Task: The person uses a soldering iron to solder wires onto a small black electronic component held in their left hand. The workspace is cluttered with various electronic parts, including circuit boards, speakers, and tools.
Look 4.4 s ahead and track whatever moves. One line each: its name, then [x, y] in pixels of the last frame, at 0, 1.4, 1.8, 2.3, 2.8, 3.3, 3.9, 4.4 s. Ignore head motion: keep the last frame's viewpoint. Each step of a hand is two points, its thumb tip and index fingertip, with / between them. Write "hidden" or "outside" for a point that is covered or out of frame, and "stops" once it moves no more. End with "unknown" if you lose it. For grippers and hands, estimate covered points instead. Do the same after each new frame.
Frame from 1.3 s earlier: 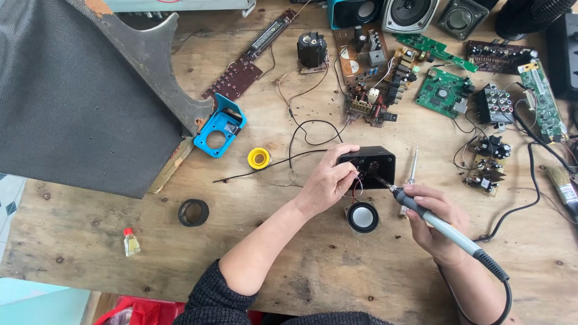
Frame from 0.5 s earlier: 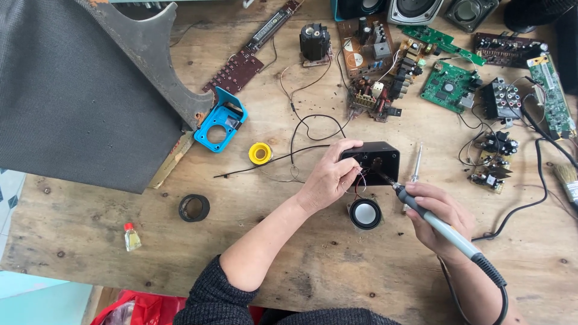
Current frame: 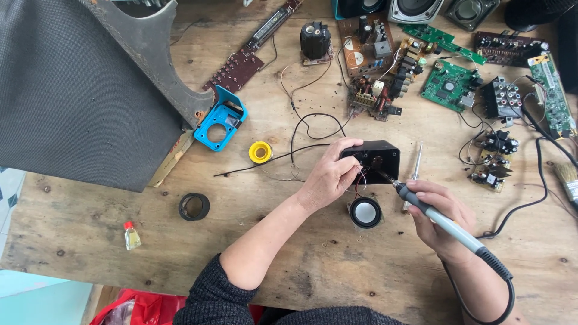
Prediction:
soldering iron: [441, 220] [439, 190] [442, 197] [422, 190] [430, 193] [426, 199] stops
right hand: [409, 208]/[420, 197] [410, 194]/[409, 177] [426, 199]/[427, 196] [399, 195]/[408, 183] [396, 185]/[404, 180] [399, 178]/[397, 179] stops

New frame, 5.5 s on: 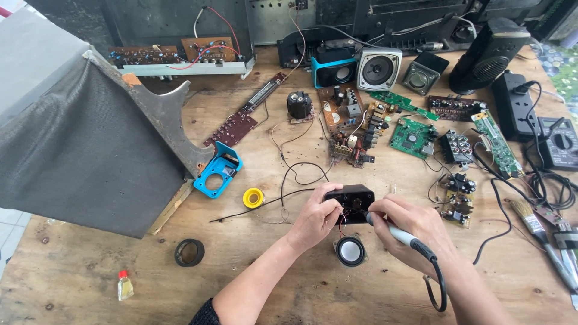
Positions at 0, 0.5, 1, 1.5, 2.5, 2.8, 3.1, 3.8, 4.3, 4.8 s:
soldering iron: [397, 234] [397, 233] [398, 232] [398, 232] [396, 233] [394, 231] [399, 231] [407, 232] stops

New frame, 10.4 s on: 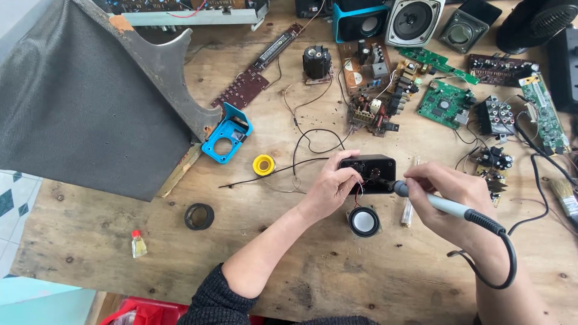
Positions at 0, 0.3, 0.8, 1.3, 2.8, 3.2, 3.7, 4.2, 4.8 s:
soldering iron: [441, 203] [439, 203] [439, 203] [436, 204] [435, 206] [430, 208] [429, 206] stops
right hand: [412, 182]/[408, 182] [412, 181]/[406, 182] [412, 181]/[406, 182] [409, 182]/[406, 182] [407, 184]/[403, 186] [406, 187]/[401, 185] stops

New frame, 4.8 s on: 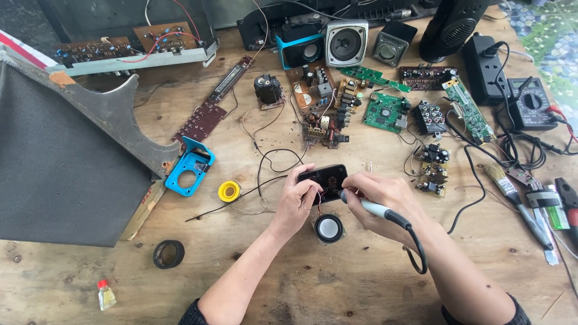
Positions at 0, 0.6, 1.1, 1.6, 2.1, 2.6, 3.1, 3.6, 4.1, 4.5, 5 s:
soldering iron: [370, 207] [375, 207] [371, 207] [376, 206] stops

